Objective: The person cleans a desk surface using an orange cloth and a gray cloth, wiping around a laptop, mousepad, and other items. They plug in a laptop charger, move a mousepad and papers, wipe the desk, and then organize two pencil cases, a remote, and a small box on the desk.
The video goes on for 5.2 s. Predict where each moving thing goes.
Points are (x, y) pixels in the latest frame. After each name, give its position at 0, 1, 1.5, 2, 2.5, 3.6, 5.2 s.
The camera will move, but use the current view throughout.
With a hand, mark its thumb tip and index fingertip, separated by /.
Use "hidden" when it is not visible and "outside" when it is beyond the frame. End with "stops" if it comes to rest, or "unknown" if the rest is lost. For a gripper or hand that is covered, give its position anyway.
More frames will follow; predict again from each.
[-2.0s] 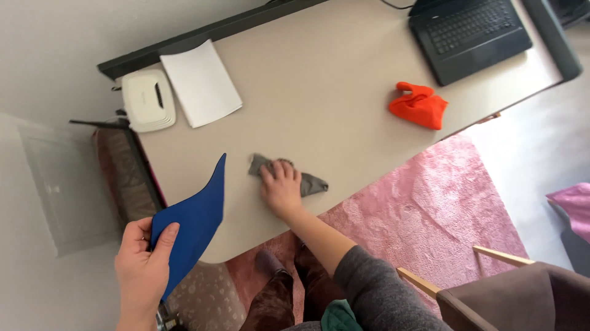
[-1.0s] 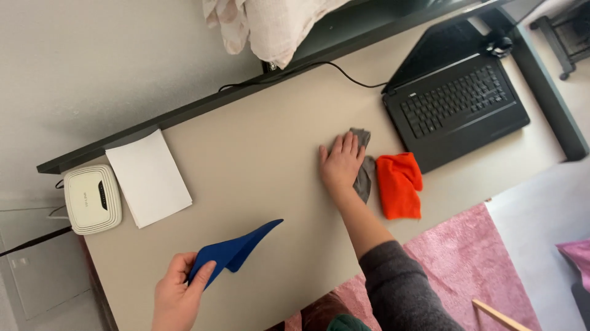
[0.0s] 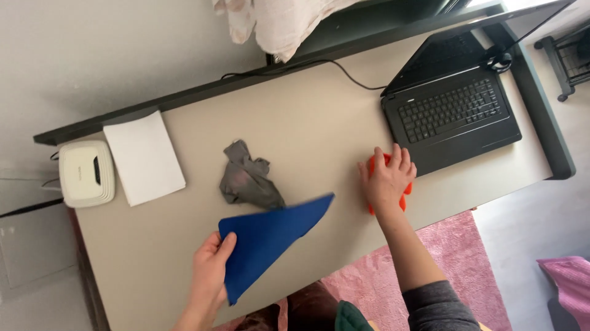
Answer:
blue mousepad: (265, 237) (243, 254) (241, 253) (234, 259) (230, 261) (229, 258) (234, 250)
orange cloth: (389, 182) (251, 245) (243, 255) (252, 241) (270, 226) (322, 248) (459, 191)
left hand: (236, 238)/(240, 241) (193, 274)/(198, 271) (190, 275)/(195, 276) (182, 277)/(192, 275) (180, 279)/(185, 278) (175, 276)/(181, 279) unknown
right hand: (362, 159)/(374, 151) (199, 260)/(189, 257) (195, 262)/(190, 255) (206, 249)/(203, 242) (227, 233)/(223, 227) (286, 265)/(284, 255) (458, 176)/(469, 166)

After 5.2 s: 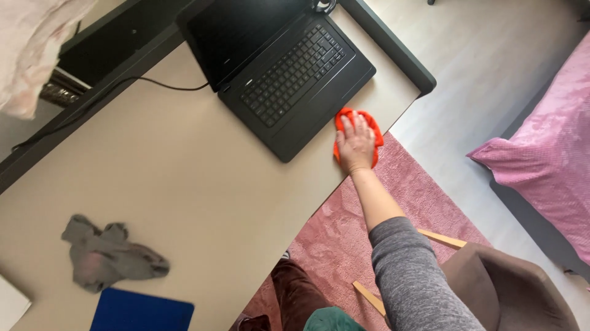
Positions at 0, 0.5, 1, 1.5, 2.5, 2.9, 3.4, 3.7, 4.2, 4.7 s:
blue mousepad: (143, 314) (143, 314) (143, 314) (143, 314) (143, 314) (143, 314) (143, 314) outside outside outside
gray cloth: (109, 257) (109, 257) (109, 257) (112, 245) outside outside outside stops
orange cloth: (358, 138) (396, 88) (317, 188) (217, 135) (165, 188) (227, 207) (269, 214) (262, 231) (238, 303) (242, 291)
right hand: (337, 132)/(340, 118) (379, 82)/(384, 68) (299, 184)/(302, 166) (185, 147)/(187, 120) (148, 210)/(130, 203) (204, 204)/(203, 185) (256, 222)/(243, 214) (249, 224)/(248, 216) (190, 315)/(200, 292) (204, 291)/(212, 289)

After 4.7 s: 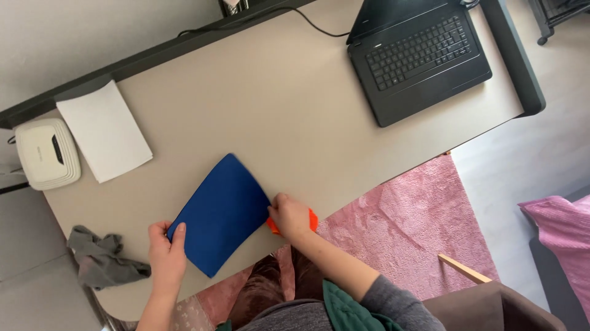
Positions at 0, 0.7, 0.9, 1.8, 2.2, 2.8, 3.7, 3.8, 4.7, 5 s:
blue mousepad: (220, 214) (320, 115) (322, 117) (321, 115) (325, 112) stops
orange cloth: (302, 221) (384, 147) (384, 147) (397, 158) (383, 157) (288, 179) (226, 201) (244, 172) (132, 115) (157, 168)
stack of white papers: (104, 131) (104, 131) (104, 131) (104, 131) (104, 131) (104, 131) (97, 149) (83, 179) (60, 237) (43, 202)
left hand: (181, 224)/(175, 227) (282, 103)/(274, 104) (284, 99)/(275, 100) (294, 144)/(285, 146) (296, 144)/(293, 150) (166, 189)/(168, 189) (105, 170)/(96, 171) (92, 200)/(83, 199) (77, 267)/(75, 265) (60, 234)/(56, 231)
right hand: (272, 207)/(279, 209) (367, 124)/(373, 126) (368, 125)/(375, 126) (374, 135)/(374, 127) (370, 134)/(373, 126) (264, 199)/(254, 182) (206, 220)/(194, 206) (224, 184)/(215, 171) (102, 125)/(105, 106) (142, 194)/(124, 188)

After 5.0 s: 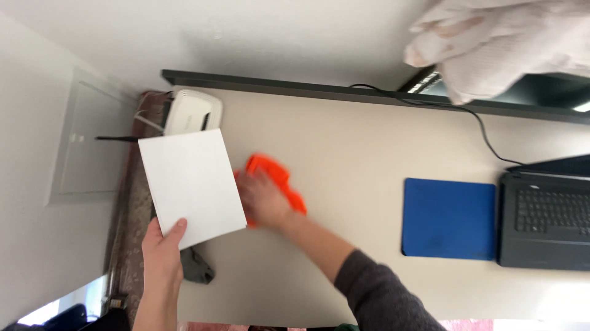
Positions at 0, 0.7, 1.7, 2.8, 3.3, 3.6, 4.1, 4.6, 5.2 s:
orange cloth: (271, 187) (302, 249) (284, 194) (255, 173) (266, 126) (199, 117) (202, 169) (296, 199) (288, 200)
stack of white papers: (193, 187) (353, 149) (360, 136) stops
white router with antenna: (195, 114) (195, 114) (195, 114) (198, 125) (166, 127) (129, 123) (164, 124) (200, 123) (207, 123)
left hand: (184, 221)/(176, 211) (330, 137)/(329, 130) (189, 177)/(172, 174) (170, 141)/(166, 136) (126, 136)/(130, 134) (86, 139)/(94, 137) (124, 135)/(129, 131) (165, 131)/(167, 128) (177, 136)/(171, 138)
right hand: (246, 204)/(236, 190) (275, 270)/(268, 250) (262, 196)/(251, 188) (231, 176)/(235, 157) (245, 118)/(253, 102) (173, 122)/(181, 97) (182, 183)/(175, 166) (271, 202)/(273, 183) (265, 204)/(266, 183)

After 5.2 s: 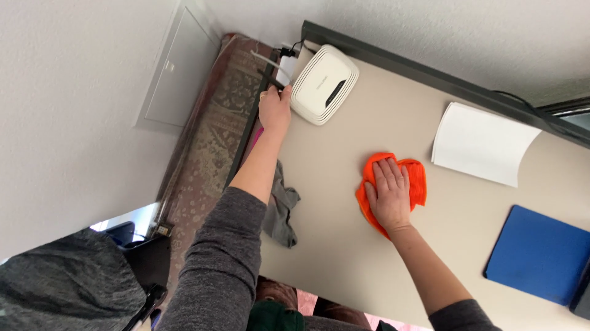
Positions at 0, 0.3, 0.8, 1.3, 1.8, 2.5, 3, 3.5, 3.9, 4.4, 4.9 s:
gray cloth: (281, 208) (281, 208) (300, 175) (395, 254) (267, 245) (439, 315) (385, 315) (271, 277) (268, 271) (247, 284) (217, 276)
orange cloth: (393, 189) (388, 221) (386, 224) (410, 318) outside outside outside outside (426, 304) (340, 287) (338, 204)
left hand: (289, 91)/(278, 90) (274, 170)/(263, 155) (323, 171)/(308, 148) (412, 256)/(409, 229) (288, 237)/(273, 216) (450, 322)/(455, 299) (384, 321)/(407, 314) (278, 282)/(289, 262) (276, 281)/(286, 261) (257, 274)/(253, 253) (220, 254)/(213, 244)
right hand: (364, 185)/(373, 166) (363, 210)/(375, 193) (365, 210)/(377, 197) (417, 303)/(417, 298) outside/(435, 326) outside outside (458, 327)/(472, 319) (418, 281)/(444, 283) (315, 275)/(318, 261) (314, 190)/(341, 178)

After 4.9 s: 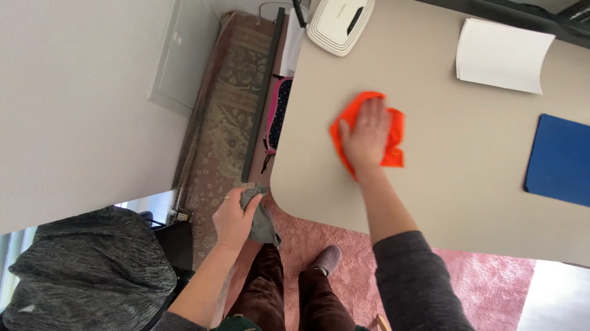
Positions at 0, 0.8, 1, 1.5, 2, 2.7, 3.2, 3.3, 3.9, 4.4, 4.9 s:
gray cloth: (259, 218) (216, 221) (212, 223) (242, 210) (367, 181) (390, 184) stops
orange cloth: (369, 133) (385, 116) (333, 102) (311, 203) (454, 219) (461, 206) stops
navy dotted pencil case with pink trim: (279, 114) (279, 114) (279, 114) (279, 114) (279, 114) (279, 114) (276, 112) (279, 111) (286, 112) (256, 106) (236, 118)
left hand: (258, 196)/(249, 190) (207, 188)/(202, 199) (201, 190)/(200, 209) (232, 177)/(224, 188) (363, 171)/(339, 154) (285, 165)/(282, 160) (266, 136)/(262, 137) (280, 130)/(264, 124) (286, 124)/(270, 121) (251, 109)/(245, 115) (219, 114)/(226, 125)
right hand: (343, 125)/(368, 108) (357, 101)/(386, 89) (305, 94)/(330, 75) (289, 210)/(288, 193) (437, 204)/(444, 197) (447, 187)/(457, 190) (371, 151)/(381, 138) (348, 153)/(361, 133) (329, 150)/(349, 129) stops

